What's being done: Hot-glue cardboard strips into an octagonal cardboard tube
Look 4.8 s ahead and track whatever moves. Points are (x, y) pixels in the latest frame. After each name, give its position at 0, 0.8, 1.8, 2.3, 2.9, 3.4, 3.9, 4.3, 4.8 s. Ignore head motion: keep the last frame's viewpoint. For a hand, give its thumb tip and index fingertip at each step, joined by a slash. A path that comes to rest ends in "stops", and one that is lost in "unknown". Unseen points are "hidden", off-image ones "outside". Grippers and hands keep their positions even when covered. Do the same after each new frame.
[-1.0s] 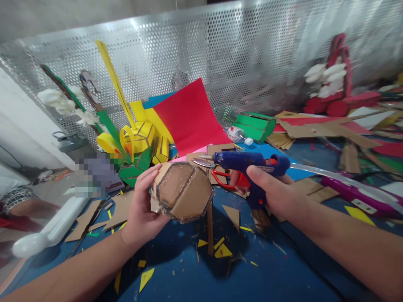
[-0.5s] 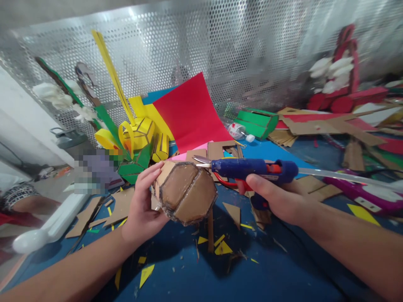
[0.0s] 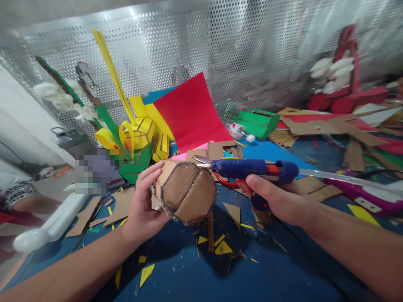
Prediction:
octagonal cardboard tube: (185, 193) (186, 192) (184, 189) (178, 174) stops
blue hot glue gun: (253, 172) (253, 171) (255, 169) (253, 168) (243, 199) (245, 201) (247, 201) (241, 201) hidden
left hand: (180, 204)/(162, 171) (181, 204)/(163, 171) (180, 204)/(160, 171) (181, 201)/(154, 163) (182, 197)/(160, 161) stops
right hand: (237, 174)/(246, 193) (241, 171)/(232, 187) (235, 174)/(238, 181) (231, 171)/(234, 182) (223, 215)/(234, 217) (222, 212)/(241, 216) (224, 214)/(246, 219) (222, 216)/(233, 219) unknown

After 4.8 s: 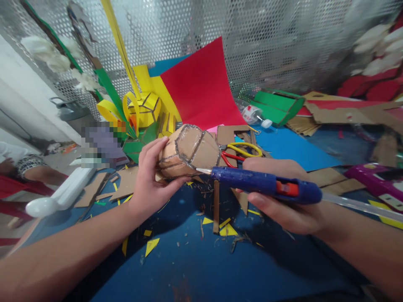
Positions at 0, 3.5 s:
left hand: (189, 177)/(169, 138) (186, 180)/(161, 137)

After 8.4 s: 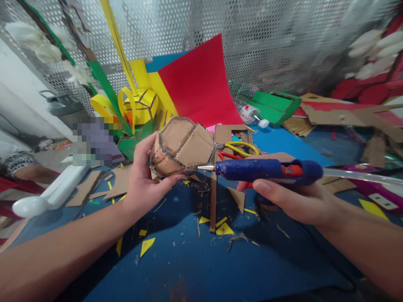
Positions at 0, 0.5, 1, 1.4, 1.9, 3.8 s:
octagonal cardboard tube: (182, 148) (182, 149) (182, 148) (182, 147) (182, 147) (189, 154)
blue hot glue gun: hidden hidden (274, 166) (268, 168) (267, 169) (259, 128)
left hand: (185, 183)/(156, 135) (185, 182)/(156, 136) (184, 180)/(157, 135) (184, 179)/(156, 135) (183, 178)/(156, 135) (172, 204)/(149, 179)

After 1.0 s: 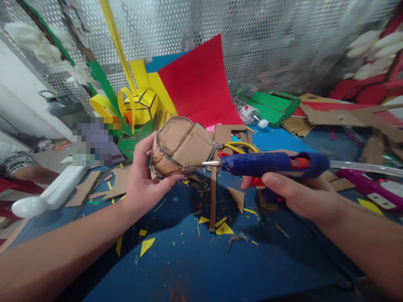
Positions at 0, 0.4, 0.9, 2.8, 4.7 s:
octagonal cardboard tube: (181, 148) (181, 147) (181, 147) (188, 154) (169, 155)
blue hot glue gun: (273, 165) (268, 168) (266, 168) (258, 128) (245, 137)
left hand: (184, 180)/(156, 135) (184, 179)/(155, 135) (183, 178)/(156, 134) (172, 204)/(149, 179) (178, 171)/(164, 144)
right hand: (255, 174)/(244, 186) (242, 177)/(242, 190) (244, 176)/(240, 189) (238, 146)/(255, 136) (231, 143)/(223, 141)

